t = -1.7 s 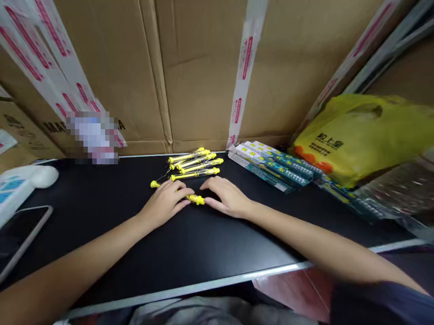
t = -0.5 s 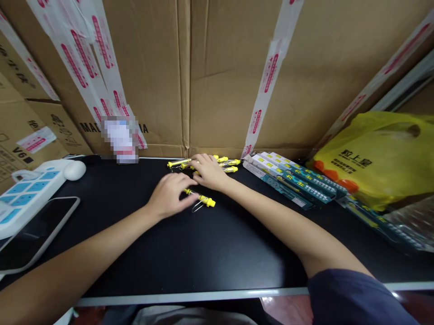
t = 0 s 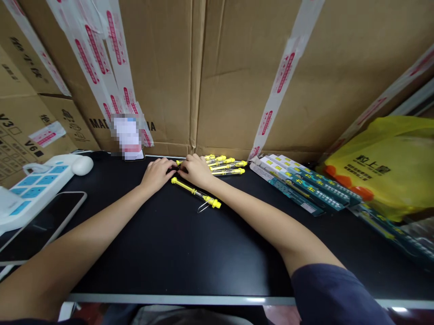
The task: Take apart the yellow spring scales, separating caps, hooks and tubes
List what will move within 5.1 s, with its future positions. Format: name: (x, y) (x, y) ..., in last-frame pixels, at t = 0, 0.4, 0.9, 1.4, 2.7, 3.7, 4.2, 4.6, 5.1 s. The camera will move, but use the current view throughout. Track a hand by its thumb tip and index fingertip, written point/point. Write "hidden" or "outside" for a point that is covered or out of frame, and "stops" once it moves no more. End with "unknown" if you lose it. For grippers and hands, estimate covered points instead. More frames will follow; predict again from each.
yellow spring scale: (195, 192) (195, 192) (195, 192) (196, 192) (195, 204) (194, 207) stops
small yellow cap: (218, 205) (218, 205) (218, 205) (219, 203) (226, 208) stops
left hand: (176, 171)/(178, 168) (178, 170)/(178, 171) (176, 172)/(174, 176) (177, 175)/(177, 178) (208, 214)/(215, 204) (209, 214)/(210, 208) stops
right hand: (179, 171)/(183, 171) (185, 166)/(185, 169) (183, 169)/(181, 171) (187, 161)/(185, 160) (223, 212)/(228, 213) (224, 213)/(229, 216) (225, 207)/(228, 216) (224, 212)/(228, 214) (225, 217)/(229, 214)

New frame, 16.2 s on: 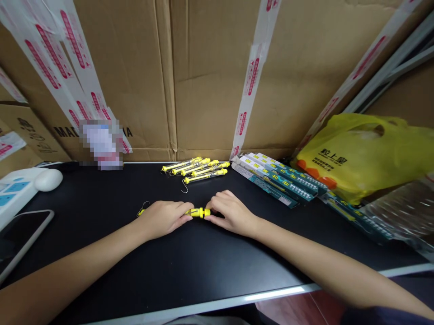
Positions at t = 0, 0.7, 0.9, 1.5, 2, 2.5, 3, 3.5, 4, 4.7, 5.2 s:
small yellow cap: (207, 213) (207, 213) (208, 213) (209, 213) (216, 211) (214, 211) (215, 209) (216, 207) hidden hidden (214, 205)
left hand: (189, 217)/(190, 212) (190, 217)/(190, 212) (190, 217)/(191, 212) (190, 217)/(191, 212) (191, 217)/(191, 212) (190, 218)/(191, 213) (189, 209)/(192, 202) (189, 209)/(188, 204) (189, 209)/(189, 201) (192, 212)/(193, 201) (192, 213)/(195, 201)
right hand: (205, 218)/(208, 214) (208, 217)/(209, 214) (206, 222)/(207, 210) (208, 217)/(210, 214) (214, 213)/(219, 213) (213, 206)/(219, 207) (209, 214)/(215, 217) (217, 210)/(214, 208) (204, 217)/(198, 209) (203, 219)/(203, 218) (206, 220)/(206, 222)

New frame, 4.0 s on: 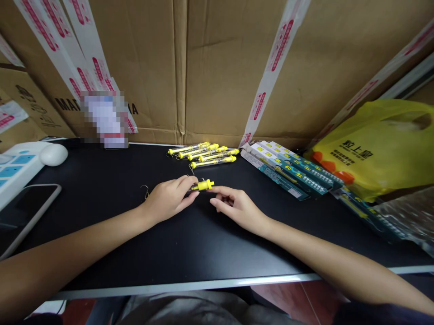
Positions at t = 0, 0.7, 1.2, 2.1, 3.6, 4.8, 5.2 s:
yellow spring scale: (182, 190) (184, 193) (183, 196) (179, 202) (181, 206) stops
U-shaped metal wire handle: hidden (210, 195) (209, 198) (207, 209) (214, 220) (216, 217) (217, 215)
left hand: (195, 193)/(196, 185) (198, 196)/(200, 185) (198, 198)/(202, 186) (200, 206)/(198, 200) (205, 219)/(194, 210) (208, 219)/(200, 209) (209, 217)/(200, 207)
right hand: (211, 202)/(205, 193) (210, 203)/(210, 203) (213, 205)/(212, 207) (213, 215)/(211, 217) (214, 210)/(205, 208) (212, 205)/(210, 211) (212, 203)/(210, 210)

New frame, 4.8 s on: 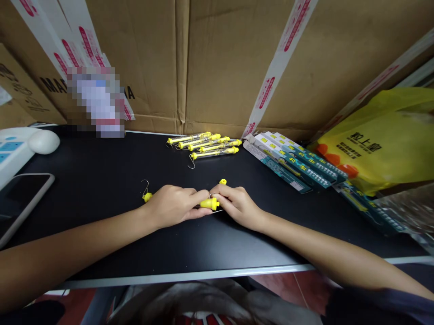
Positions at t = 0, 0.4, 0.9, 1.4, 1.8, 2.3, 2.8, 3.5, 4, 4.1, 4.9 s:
yellow spring scale: (182, 200) (182, 199) (180, 200) (181, 198) (181, 198) (180, 203) (181, 201) (180, 203) (186, 206) (185, 202) (181, 189)
U-shaped metal wire handle: (218, 209) (218, 207) (219, 206) (219, 190) (218, 193) (218, 202) (220, 207) (221, 197) (223, 191) (223, 190) (224, 186)
left hand: (209, 211)/(200, 200) (210, 209)/(200, 198) (209, 213)/(199, 201) (208, 205)/(199, 199) (208, 208)/(197, 202) (210, 213)/(199, 203) (212, 216)/(197, 206) (209, 214)/(198, 205) (210, 214)/(200, 207) (209, 210)/(199, 204) (199, 191)/(198, 187)
right hand: (213, 197)/(211, 203) (214, 194)/(211, 201) (214, 198)/(210, 200) (215, 196)/(214, 193) (216, 196)/(213, 194) (213, 199)/(212, 203) (214, 200)/(216, 202) (212, 202)/(222, 209) (222, 176)/(236, 190) (221, 176)/(233, 189) (222, 176)/(224, 163)

